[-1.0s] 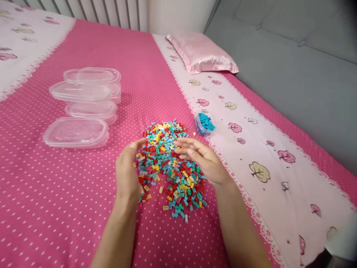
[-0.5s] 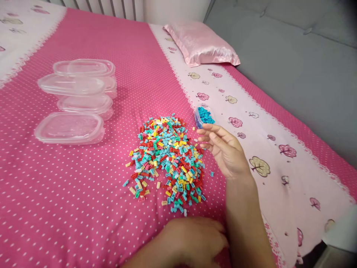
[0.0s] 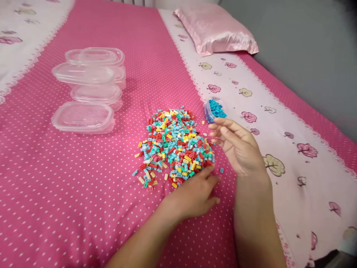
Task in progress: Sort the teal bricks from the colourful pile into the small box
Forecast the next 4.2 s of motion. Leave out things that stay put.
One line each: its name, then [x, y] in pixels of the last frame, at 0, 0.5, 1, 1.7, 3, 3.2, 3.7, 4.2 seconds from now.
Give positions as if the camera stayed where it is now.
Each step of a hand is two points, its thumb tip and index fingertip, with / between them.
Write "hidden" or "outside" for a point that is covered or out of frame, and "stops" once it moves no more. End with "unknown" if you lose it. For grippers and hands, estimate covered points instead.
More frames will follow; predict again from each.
left hand: [219, 201]/[222, 181] [213, 175]/[220, 161] [156, 131]/[168, 126] [171, 140]/[166, 130] [171, 141]/[170, 138] [173, 143]/[168, 135] [175, 144]/[167, 135] [174, 145]/[163, 134]
right hand: [222, 128]/[216, 121] [223, 127]/[217, 121] [213, 130]/[210, 125] [194, 149]/[186, 145] [182, 157]/[182, 157] [182, 157]/[183, 160] [215, 129]/[223, 116] [217, 128]/[222, 125]

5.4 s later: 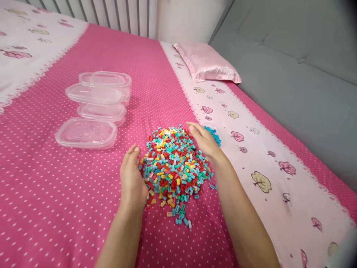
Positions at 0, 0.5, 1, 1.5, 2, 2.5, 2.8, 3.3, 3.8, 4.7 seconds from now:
pile of colourful bricks: [175, 165] [167, 168] [164, 170] [171, 170] [173, 170] [171, 171] [170, 171] [173, 167] [172, 161] [169, 159]
left hand: [138, 150]/[137, 144] [131, 153]/[135, 146] [140, 150]/[143, 144] [142, 150]/[147, 145] [142, 150]/[145, 145] [154, 149]/[156, 143] [179, 164]/[176, 147] [187, 173]/[191, 161] [176, 161]/[183, 154] [152, 147]/[161, 140]
right hand: [189, 127]/[184, 124] [153, 135]/[159, 141] [179, 181]/[167, 180] [190, 139]/[186, 132] [184, 130]/[178, 133] [174, 144]/[170, 140] [174, 161]/[168, 148] [171, 223]/[187, 182] [163, 185]/[174, 160] [173, 149]/[172, 137]

